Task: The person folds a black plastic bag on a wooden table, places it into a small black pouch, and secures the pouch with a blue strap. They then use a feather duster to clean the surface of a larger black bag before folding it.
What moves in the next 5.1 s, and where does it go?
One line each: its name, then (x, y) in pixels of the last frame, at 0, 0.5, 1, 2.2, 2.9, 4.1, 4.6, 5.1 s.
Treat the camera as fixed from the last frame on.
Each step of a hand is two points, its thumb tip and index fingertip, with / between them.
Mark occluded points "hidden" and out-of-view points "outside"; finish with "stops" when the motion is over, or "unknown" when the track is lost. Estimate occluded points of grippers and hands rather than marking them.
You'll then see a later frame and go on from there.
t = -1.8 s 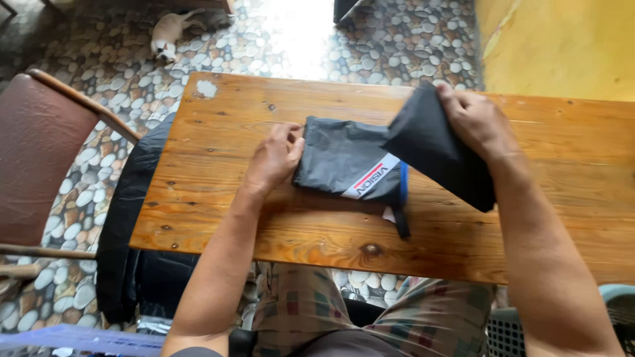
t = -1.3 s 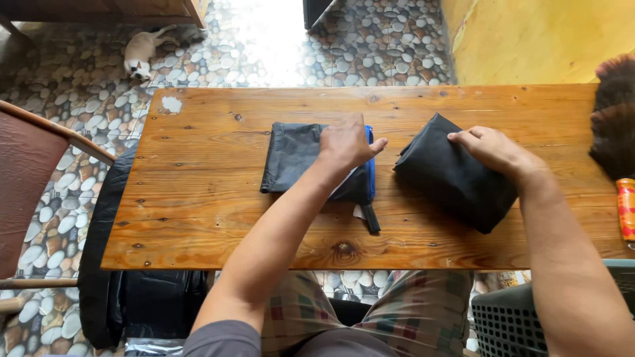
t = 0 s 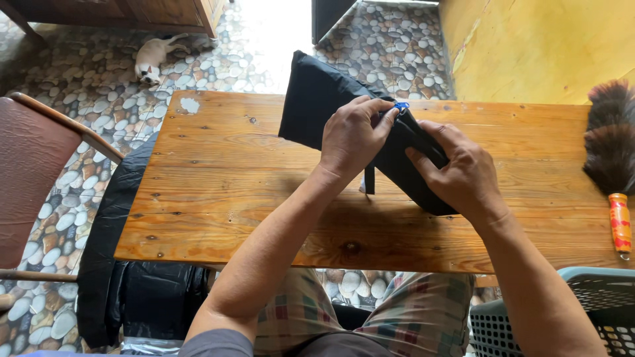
black VISION pouch with blue zipper: (325, 107) (319, 109) (317, 119) (394, 65) (408, 130) (391, 165) stops
folded black plastic bag: (419, 164) (411, 169) (410, 168) (387, 175) (387, 175) hidden hidden hidden
left hand: (393, 110)/(395, 105) (381, 113)/(384, 110) (379, 122)/(379, 121) (369, 143)/(358, 121) (364, 185)/(357, 161) (373, 186)/(360, 155) (364, 190)/(358, 156) (364, 193)/(358, 157)
right hand: (410, 151)/(416, 122) (395, 157)/(394, 132) (391, 160)/(387, 137) (403, 141)/(421, 123) (405, 189)/(410, 159) (400, 194)/(411, 152) (401, 196)/(404, 169) (417, 170)/(422, 154)

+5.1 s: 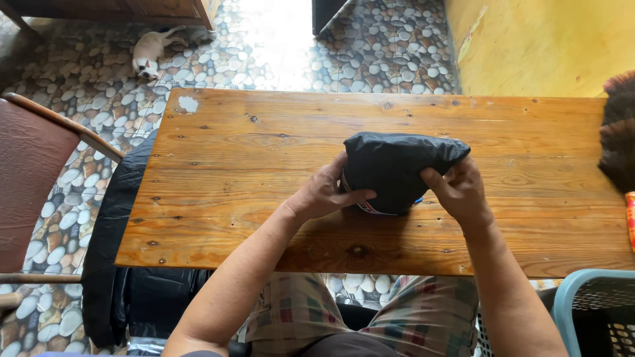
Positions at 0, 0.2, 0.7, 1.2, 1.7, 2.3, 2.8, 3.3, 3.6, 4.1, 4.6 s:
black VISION pouch with blue zipper: (397, 172) (397, 171) (378, 176) (389, 171) (355, 126) (393, 162) (398, 187) (397, 191) (394, 193) (389, 194) (389, 195)
left hand: (371, 197)/(364, 159) (371, 193)/(367, 156) (371, 197)/(367, 162) (378, 188)/(368, 165) (351, 142)/(344, 138) (382, 191)/(358, 159) (389, 166)/(379, 155) (379, 171)/(381, 155) (383, 173)/(379, 154) (375, 173)/(369, 162) (375, 174)/(365, 166)
right hand: (425, 172)/(431, 155) (425, 170)/(439, 126) (361, 180)/(391, 147) (391, 167)/(415, 110) (386, 173)/(401, 146) (415, 161)/(424, 150) (402, 171)/(412, 138) (401, 176)/(417, 142) (397, 180)/(413, 150) (390, 180)/(399, 166) (397, 180)/(403, 169)

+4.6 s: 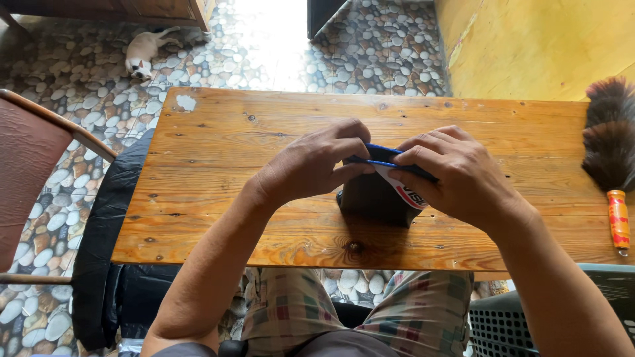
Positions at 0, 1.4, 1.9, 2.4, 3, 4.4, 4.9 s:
black VISION pouch with blue zipper: (385, 188) (393, 187) (396, 188) (397, 192) (393, 192) (386, 194) (385, 196)
left hand: (371, 168)/(362, 160) (384, 168)/(376, 165) (382, 172)/(374, 172) (384, 175)/(374, 174) (386, 176)/(385, 151) (377, 174)/(372, 159) (378, 177)/(367, 167)
right hand: (393, 174)/(399, 164) (428, 178)/(426, 165) (429, 182)/(439, 165) (431, 184)/(440, 169) (419, 175)/(422, 166) (405, 172)/(408, 163) (387, 182)/(389, 155)

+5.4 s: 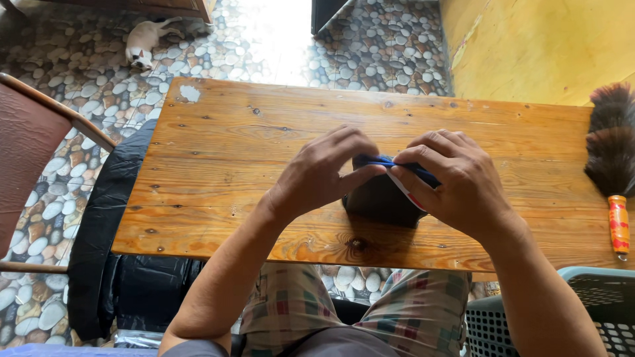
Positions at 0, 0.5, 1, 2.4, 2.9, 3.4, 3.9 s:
left hand: (382, 171)/(374, 157) (384, 174)/(383, 154) (384, 167)/(388, 154) (382, 169)/(387, 157) (378, 168)/(379, 160) (377, 168)/(378, 164) (368, 159)/(366, 143)
right hand: (391, 170)/(398, 165) (396, 165)/(404, 160) (398, 165)/(408, 160) (380, 168)/(373, 158) (367, 160)/(368, 161) (371, 161)/(367, 157) (401, 150)/(389, 141)

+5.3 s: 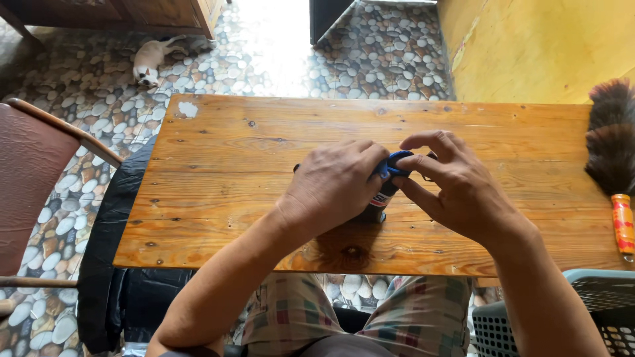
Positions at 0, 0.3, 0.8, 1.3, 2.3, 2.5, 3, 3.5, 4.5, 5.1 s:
black VISION pouch with blue zipper: (375, 190) (375, 191) (373, 190) (374, 190) (369, 194) (369, 193) (365, 200) (388, 154) (371, 148) (376, 153)
left hand: (380, 172)/(376, 165) (380, 169)/(379, 163) (379, 170)/(378, 162) (379, 171)/(381, 161) (371, 171)/(375, 167) (371, 167)/(382, 163) (394, 154)/(410, 156) (350, 146)/(335, 120) (335, 111)/(335, 122) (341, 114)/(342, 125)
right hand: (397, 181)/(396, 166) (395, 177)/(397, 165) (397, 179)/(399, 165) (394, 181)/(395, 163) (394, 179)/(396, 166) (393, 177)/(396, 165) (395, 178)/(404, 144) (438, 142)/(449, 140) (410, 121)/(401, 128) (412, 129)/(409, 134)

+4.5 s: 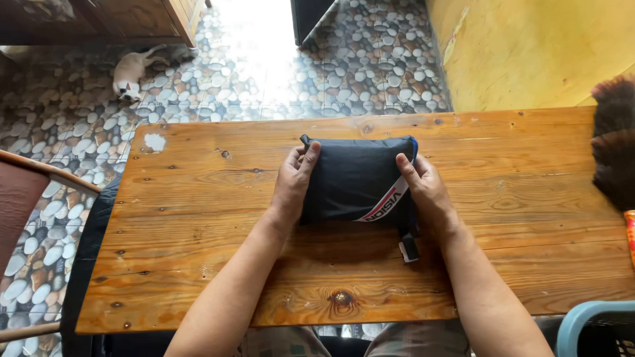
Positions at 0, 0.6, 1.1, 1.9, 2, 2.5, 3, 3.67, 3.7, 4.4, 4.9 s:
black VISION pouch with blue zipper: (357, 180) (363, 188) (361, 188) (361, 190) (358, 189) (360, 190) (355, 183) (364, 175) (363, 176) (386, 196) (378, 194)
feather duster with orange handle: (616, 161) (616, 161) (616, 161) (616, 161) (616, 161) (616, 161) (629, 148) (355, 203) (358, 200) (465, 142) (474, 178)
left hand: (314, 143)/(317, 152) (320, 148)/(324, 157) (321, 151)/(322, 160) (325, 152)/(325, 162) (322, 150)/(325, 162) (316, 151)/(324, 166) (314, 159)/(321, 159) (277, 150)/(303, 146) (276, 150)/(300, 145) (345, 217)/(360, 180) (337, 200)/(364, 190)
right hand: (398, 152)/(390, 157) (401, 159)/(398, 163) (401, 161)/(397, 164) (402, 155)/(398, 161) (400, 156)/(396, 163) (408, 157)/(404, 152) (591, 187)/(631, 182) (424, 277)/(415, 236) (427, 274)/(417, 233) (536, 274)/(522, 251) (530, 241)/(535, 223)

